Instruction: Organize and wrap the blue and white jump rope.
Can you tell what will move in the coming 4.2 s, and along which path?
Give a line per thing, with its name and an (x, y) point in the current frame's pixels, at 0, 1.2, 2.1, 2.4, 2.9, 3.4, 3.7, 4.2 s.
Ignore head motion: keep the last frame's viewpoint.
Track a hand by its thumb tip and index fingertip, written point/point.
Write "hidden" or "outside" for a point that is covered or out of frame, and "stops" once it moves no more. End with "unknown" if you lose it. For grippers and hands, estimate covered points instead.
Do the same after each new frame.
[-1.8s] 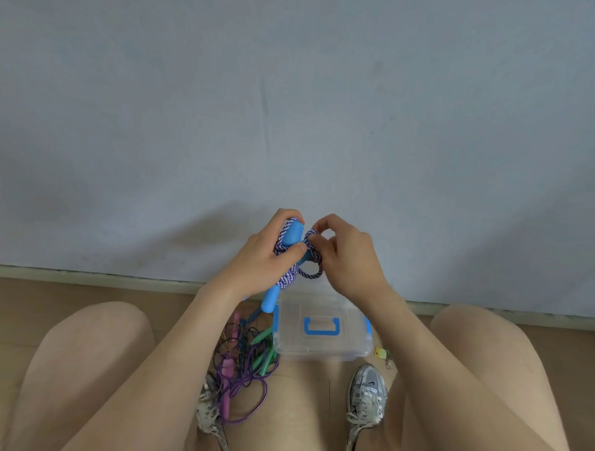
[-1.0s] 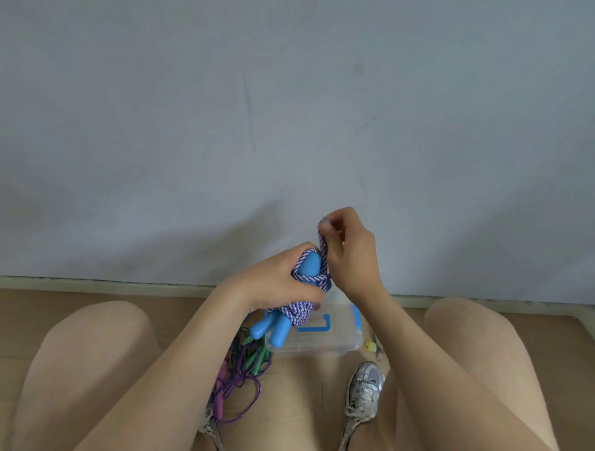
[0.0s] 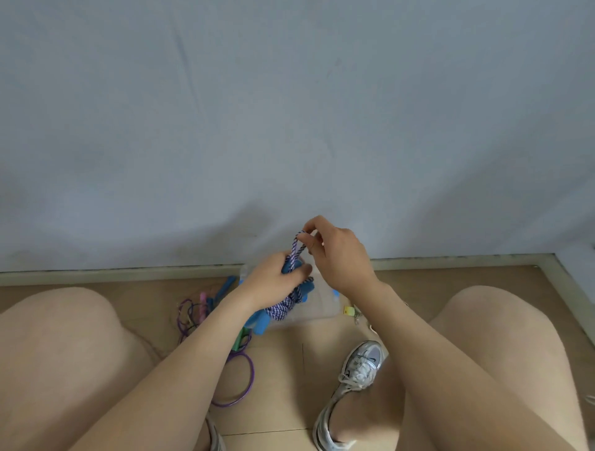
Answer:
blue and white jump rope: (288, 288) (232, 325) (225, 326) (220, 349) (226, 361) (238, 337) (262, 316) (255, 291)
clear box lid with blue handle: (302, 299) (290, 295) (292, 301) (295, 348) (291, 371) stops
left hand: (309, 268)/(298, 281) (240, 299)/(234, 307) (236, 292)/(236, 300) (243, 318)/(234, 330) (250, 339)/(234, 345) (253, 308)/(242, 315) (261, 302)/(256, 297) (216, 330)/(219, 332)
right hand: (306, 231)/(308, 233) (343, 305)/(348, 297) (338, 312)/(341, 309) (330, 327)/(332, 312) (297, 341)/(283, 333) (289, 346)/(289, 349) (256, 322)/(263, 315) (258, 299)/(256, 298)

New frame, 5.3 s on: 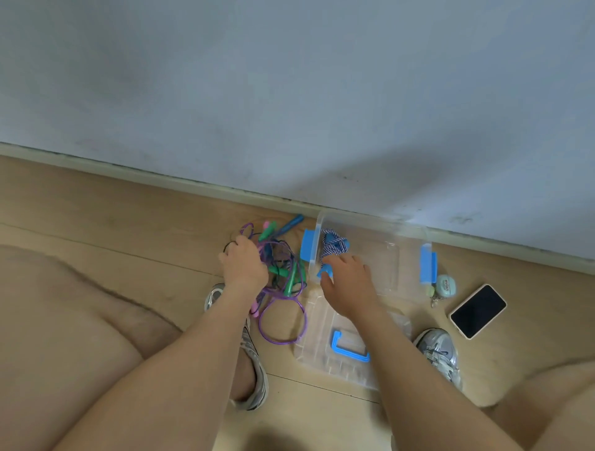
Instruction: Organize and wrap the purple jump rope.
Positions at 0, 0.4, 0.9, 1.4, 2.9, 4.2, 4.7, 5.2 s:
blue and white jump rope: (332, 247) (342, 277) stops
purple jump rope with pink handles: (270, 298) (256, 265) (276, 224) (370, 91) (369, 155) (299, 248) (300, 281) (334, 260)
left hand: (256, 262)/(245, 246) (239, 200)/(252, 182) (278, 31)/(308, 10) (355, 197)/(362, 204) (342, 205)/(389, 181) (315, 150)/(349, 147) (326, 183)/(358, 130) (286, 160)/(287, 187)
right hand: (326, 272)/(325, 263) (312, 233)/(304, 228) (331, 116)/(314, 136) outside (461, 112)/(420, 138) (406, 191)/(387, 149) (363, 165)/(352, 185) (484, 146)/(482, 74)

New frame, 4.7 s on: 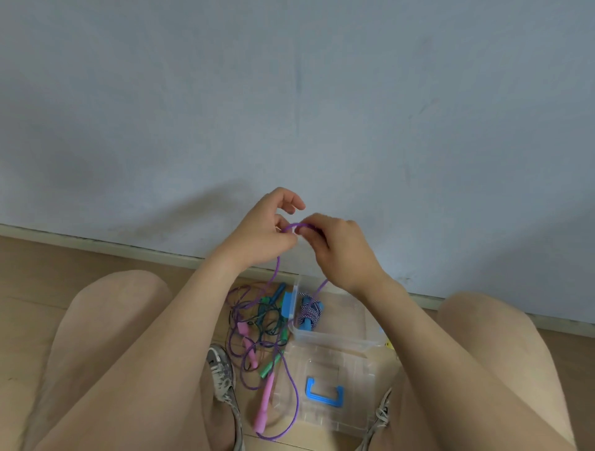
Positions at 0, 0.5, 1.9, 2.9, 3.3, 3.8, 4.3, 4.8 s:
purple jump rope with pink handles: (277, 298) (300, 291) (301, 276) (302, 259) (287, 295) (284, 306) (299, 266) (312, 262)
dark jump rope with green handles: (270, 333) (270, 333) (270, 333) (270, 333) (265, 315) (269, 324) (257, 303) (272, 352)
left hand: (289, 237)/(302, 210) (269, 230)/(269, 247) (261, 239)/(271, 253) (260, 261)/(266, 272) (264, 250)/(258, 271) (275, 259)/(270, 272) (273, 259)/(273, 257) (278, 294)/(275, 260)
right hand: (304, 225)/(301, 235) (353, 215)/(350, 188) (359, 200)/(348, 196) (378, 181)/(360, 180) (325, 219)/(314, 233) (275, 252)/(288, 269) (351, 196)/(336, 201) (380, 190)/(365, 193)

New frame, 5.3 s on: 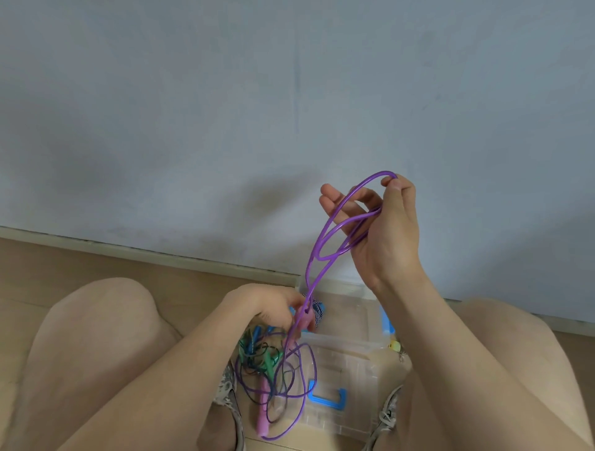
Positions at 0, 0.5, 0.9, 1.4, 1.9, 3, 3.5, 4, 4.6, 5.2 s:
purple jump rope with pink handles: (313, 284) (326, 272) (322, 269) (326, 282) (358, 274) (332, 257) (316, 258) (327, 282) (335, 275) (321, 272)
left hand: (295, 342)/(308, 330) (310, 313)/(303, 313) (308, 251)/(310, 251) (348, 256)/(344, 258) (343, 261)/(340, 263) (335, 240)/(337, 243) (322, 235)/(322, 235) (296, 247)/(293, 253) (325, 277)/(326, 273) (327, 245)/(334, 239)
right hand: (392, 184)/(378, 183) (431, 185)/(414, 180) (371, 287)/(368, 278) (344, 267)/(348, 261) (473, 257)/(472, 236) (344, 259)/(351, 234) (318, 258)/(322, 250) (460, 193)/(434, 193) (436, 178)/(415, 187) (337, 262)/(327, 238)

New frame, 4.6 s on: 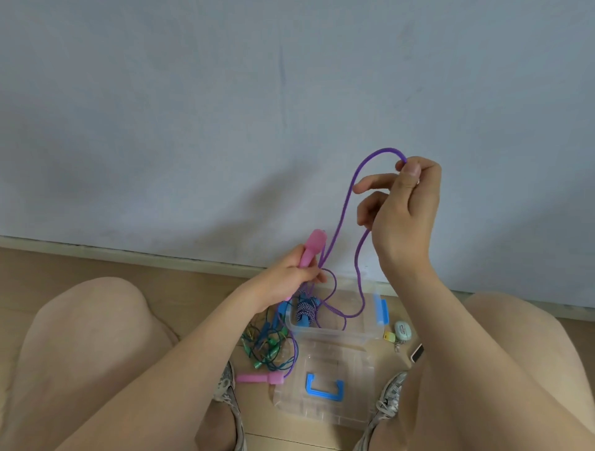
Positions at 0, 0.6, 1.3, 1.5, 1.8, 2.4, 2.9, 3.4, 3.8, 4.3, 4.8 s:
purple jump rope with pink handles: (325, 265) (312, 264) (324, 263) (319, 261) (320, 257) (316, 276) (313, 271) (324, 265) (325, 262) (330, 255) (334, 237)
left hand: (317, 269)/(318, 266) (317, 237)/(324, 231) (316, 240)/(316, 242) (324, 239)/(324, 244) (306, 240)/(313, 246) (331, 259)/(333, 264) (327, 250)/(335, 265) (330, 247)/(348, 264) (331, 270)/(337, 273) (335, 263)/(343, 265) (331, 251)/(338, 256)
right hand: (417, 166)/(398, 176) (327, 252)/(317, 230) (385, 239)/(393, 192) (333, 253)/(328, 220) (375, 211)/(365, 208) (352, 254)/(348, 208) (370, 241)/(351, 243) (361, 215)/(356, 218) (364, 225)/(340, 213) (363, 209)/(355, 242) (374, 214)/(366, 239)

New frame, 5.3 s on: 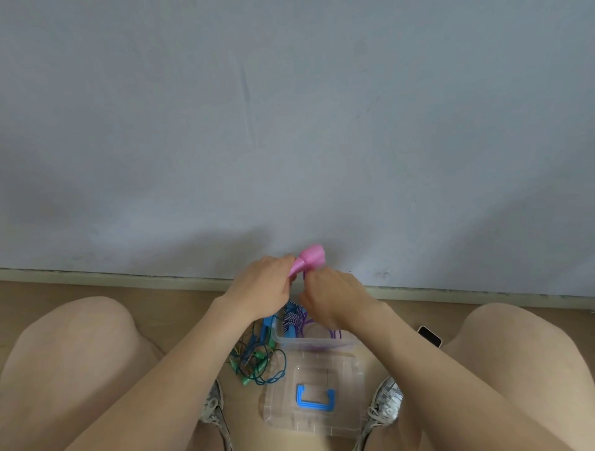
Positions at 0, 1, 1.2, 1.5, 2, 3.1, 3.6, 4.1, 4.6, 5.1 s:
purple jump rope with pink handles: (307, 263) (289, 229) (283, 256) (315, 281) (320, 239) (321, 285) (318, 233) (305, 269) (323, 284) (297, 252)
left hand: (286, 274)/(288, 276) (277, 236)/(274, 233) (263, 252)/(268, 252) (280, 277)/(287, 287) (311, 256)/(310, 251) (320, 279)/(298, 273) (298, 217)/(306, 235) (304, 250)/(290, 264) (308, 235)/(307, 254) (270, 210)/(264, 229)
right hand: (317, 292)/(321, 302) (309, 254)/(301, 276) (286, 276)/(302, 293) (312, 246)/(319, 242) (339, 252)/(343, 261) (313, 245)/(330, 269) (318, 244)/(311, 260) (311, 267)/(315, 280) (318, 250)/(317, 262) (289, 293)/(287, 309)

